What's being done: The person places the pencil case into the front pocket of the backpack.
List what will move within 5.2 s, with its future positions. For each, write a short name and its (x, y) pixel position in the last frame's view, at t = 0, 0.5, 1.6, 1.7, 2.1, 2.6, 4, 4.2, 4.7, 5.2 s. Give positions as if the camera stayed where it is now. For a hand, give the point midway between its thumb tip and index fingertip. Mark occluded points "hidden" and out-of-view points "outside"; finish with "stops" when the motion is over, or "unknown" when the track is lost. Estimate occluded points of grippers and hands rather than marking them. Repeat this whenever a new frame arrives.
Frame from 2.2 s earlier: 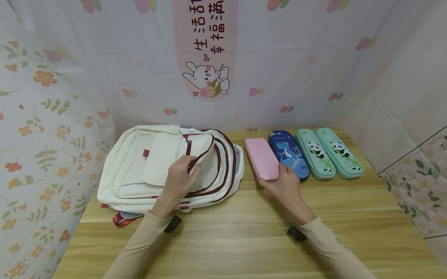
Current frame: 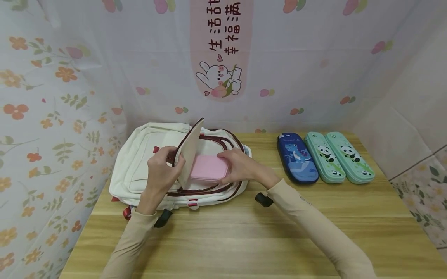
blue dinosaur pencil case: (298, 158) (298, 158) (298, 158) (298, 158) (298, 158) (298, 158) (297, 156) (296, 156) (297, 154) (282, 150)
right hand: (221, 169) (213, 168) (217, 169) (221, 166) (238, 159) (265, 159) (305, 170) (306, 169) (309, 170) (298, 163)

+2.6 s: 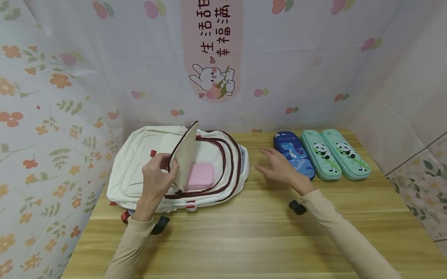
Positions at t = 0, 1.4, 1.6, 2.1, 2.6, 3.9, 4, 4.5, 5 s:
blue dinosaur pencil case: (294, 155) (292, 155) (292, 154) (292, 153) (277, 149) (223, 153) (220, 153) (211, 150) (204, 150)
right hand: (261, 158) (301, 168) (302, 168) (305, 168) (293, 161) (240, 156) (239, 154) (231, 149) (220, 149)

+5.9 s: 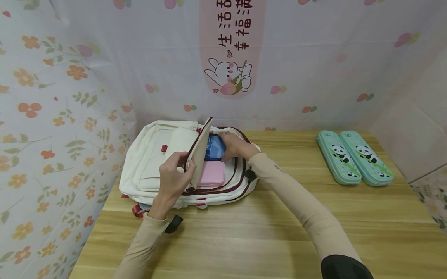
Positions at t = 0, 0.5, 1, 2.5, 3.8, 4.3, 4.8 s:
right hand: (221, 147) (227, 147) (236, 149) (313, 160) (352, 172) stops

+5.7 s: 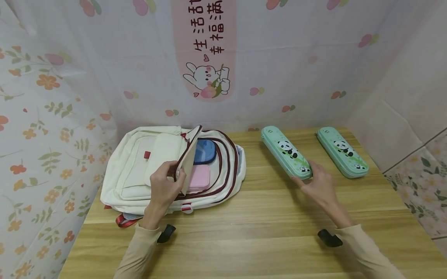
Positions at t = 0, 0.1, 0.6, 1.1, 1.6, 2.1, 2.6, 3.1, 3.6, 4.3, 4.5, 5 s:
mint green panda pencil case: (286, 153) (283, 153) (266, 158) (244, 161) (227, 171) (217, 170) (210, 170) (199, 174) (193, 175) (193, 173) (197, 175) (197, 175)
right hand: (303, 170) (300, 170) (284, 174) (266, 174) (252, 177) (245, 172) (237, 169) (220, 175) (209, 175) (205, 173) (209, 171) (226, 164)

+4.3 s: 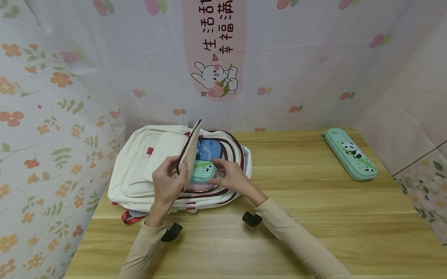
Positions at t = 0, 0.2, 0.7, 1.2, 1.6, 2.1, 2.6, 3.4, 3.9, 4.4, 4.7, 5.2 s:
mint green panda pencil case: (351, 153) (351, 153) (351, 153) (351, 153) (351, 153) (351, 153) (351, 153) (349, 152) (350, 153) (349, 152) (350, 152) (333, 147)
left hand: (186, 161) (187, 163) (190, 166) (191, 168) stops
right hand: (212, 172) (216, 170) (232, 164) (255, 158) (276, 156) (304, 154) (334, 154) (361, 165) (366, 168) (369, 171) (369, 169) (353, 163)

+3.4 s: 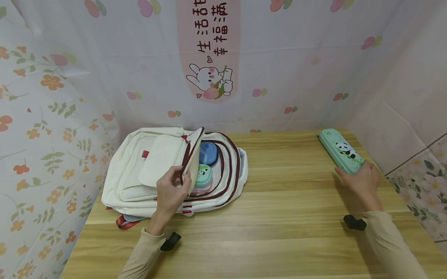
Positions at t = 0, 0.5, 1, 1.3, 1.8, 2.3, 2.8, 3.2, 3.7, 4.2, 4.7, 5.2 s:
mint green panda pencil case: (344, 153) (344, 153) (344, 152) (344, 152) (328, 147) (293, 149) (263, 152) (242, 156) (231, 159) (225, 155) (224, 156) (219, 154)
left hand: (189, 173) (190, 172) (189, 173) (189, 173) (189, 173) (188, 171) (187, 168) (189, 166) (194, 160) (196, 152) (197, 149) (197, 148)
right hand: (355, 165) (360, 168) (363, 171) (363, 169) (347, 163) (315, 163) (287, 163) (268, 164) (257, 162) (253, 158) (253, 158) (247, 155)

